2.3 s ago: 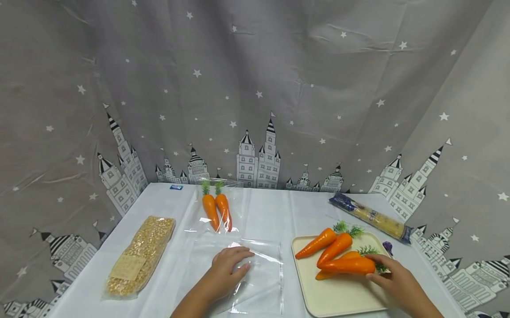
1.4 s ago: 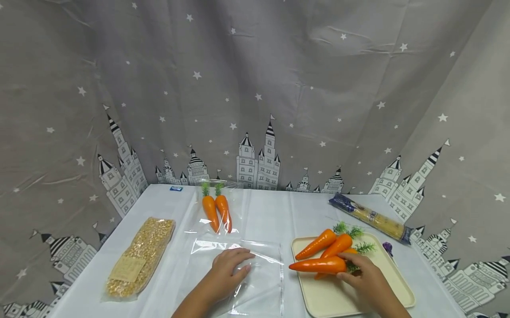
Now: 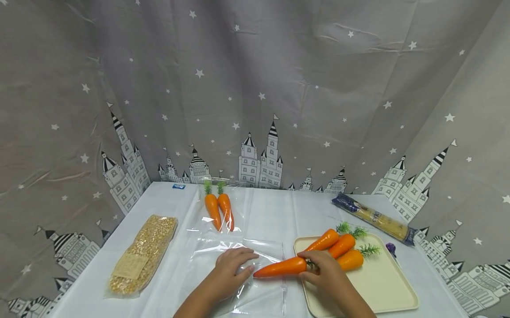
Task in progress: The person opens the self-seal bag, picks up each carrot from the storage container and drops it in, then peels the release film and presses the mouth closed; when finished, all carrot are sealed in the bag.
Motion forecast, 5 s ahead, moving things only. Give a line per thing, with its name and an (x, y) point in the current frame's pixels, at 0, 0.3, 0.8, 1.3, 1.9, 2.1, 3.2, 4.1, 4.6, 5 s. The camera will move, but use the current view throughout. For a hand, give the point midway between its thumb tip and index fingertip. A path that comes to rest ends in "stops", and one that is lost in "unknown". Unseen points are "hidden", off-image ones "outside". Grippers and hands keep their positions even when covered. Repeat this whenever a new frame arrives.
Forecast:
reddish-orange toy carrot: (285, 268) (281, 270) (272, 273) (265, 281) (255, 288) (254, 289) (248, 293) stops
right hand: (288, 264) (281, 265) (271, 269) (263, 278) (258, 287) (257, 288) (255, 291) (272, 274) (298, 266) (318, 259)

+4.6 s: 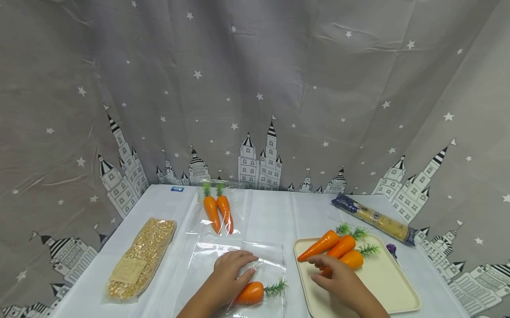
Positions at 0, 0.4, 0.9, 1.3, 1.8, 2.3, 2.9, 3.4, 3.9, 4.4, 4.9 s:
light orange toy carrot: (349, 261) (349, 261) (349, 261) (344, 266) (341, 268) (341, 272) (340, 272) (333, 271) (320, 269) (305, 270) (291, 271)
right hand: (298, 268) (318, 261) (340, 251) (345, 253) (342, 261) (342, 268) (342, 268) (335, 267) (324, 265) (309, 267) (293, 267)

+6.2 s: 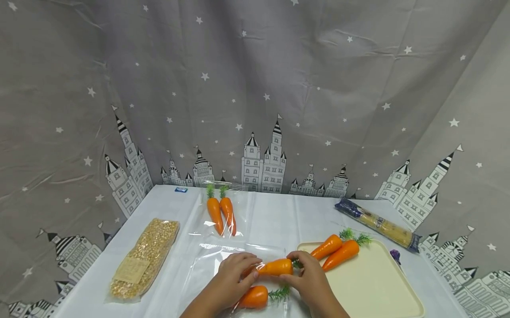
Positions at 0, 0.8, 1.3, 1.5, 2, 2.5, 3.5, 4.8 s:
light orange toy carrot: (274, 269) (269, 270) (266, 275) (265, 277) (262, 283) (260, 282) (258, 280) (246, 284)
left hand: (253, 267) (251, 267) (251, 267) (251, 267) (251, 267) (251, 267) (249, 267) (228, 258)
right hand: (273, 267) (263, 270) (261, 275) (262, 276) (262, 281) (260, 281) (279, 297) (273, 281)

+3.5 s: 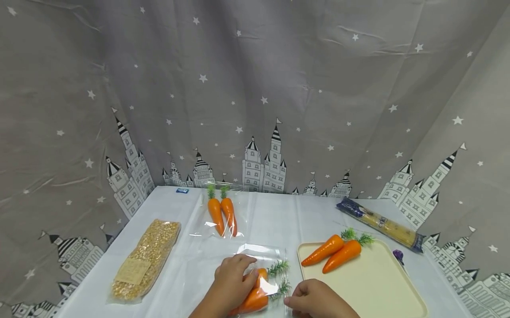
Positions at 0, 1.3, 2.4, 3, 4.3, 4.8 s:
reddish-orange toy carrot: (253, 303) (255, 301) (259, 297) (274, 288) (280, 268) (277, 270)
light orange toy carrot: (258, 281) (247, 285) (250, 283) (259, 279) (263, 263) (258, 265)
clear self-seal plastic bag: (241, 284) (247, 285) (255, 283) (267, 276) (270, 256) (270, 255)
left hand: (249, 267) (229, 258) (228, 257) (230, 249) (229, 242) (233, 235)
right hand: (279, 298) (274, 281) (279, 283) (294, 262) (301, 233) (297, 234)

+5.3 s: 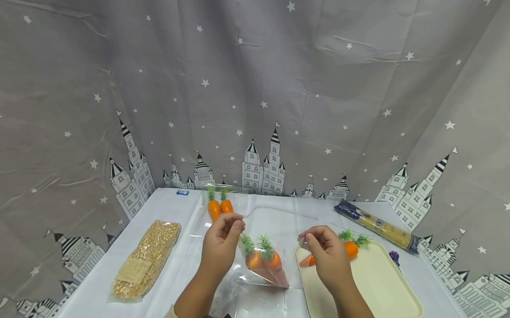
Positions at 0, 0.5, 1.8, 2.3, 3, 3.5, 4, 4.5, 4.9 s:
thin release film strip: (279, 210) (280, 212) (275, 206) (286, 206) (289, 203) stops
left hand: (233, 219) (230, 216) (233, 217) (237, 216) (239, 218) (242, 219) (244, 220) stops
right hand: (295, 233) (300, 232) (280, 221) (240, 222) (238, 217) (239, 219) (242, 218) (246, 217) (246, 217)

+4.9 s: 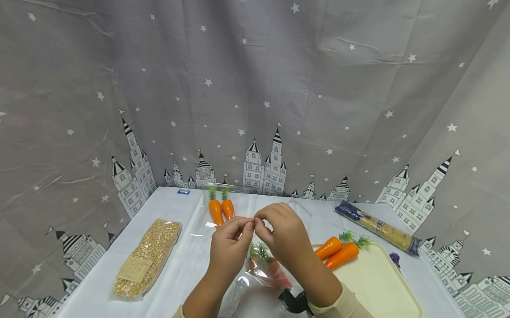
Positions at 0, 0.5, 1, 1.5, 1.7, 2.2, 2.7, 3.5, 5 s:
thin release film strip: (292, 203) (291, 203) (263, 217) (270, 214) (274, 213) (287, 212) (308, 209) (335, 212) (373, 220)
left hand: (246, 223) (246, 224) (243, 221) (239, 220) (238, 220) (235, 218) stops
right hand: (248, 218) (249, 218) (257, 211) (270, 204) (277, 202) (295, 198) (324, 197) (364, 200) (405, 212)

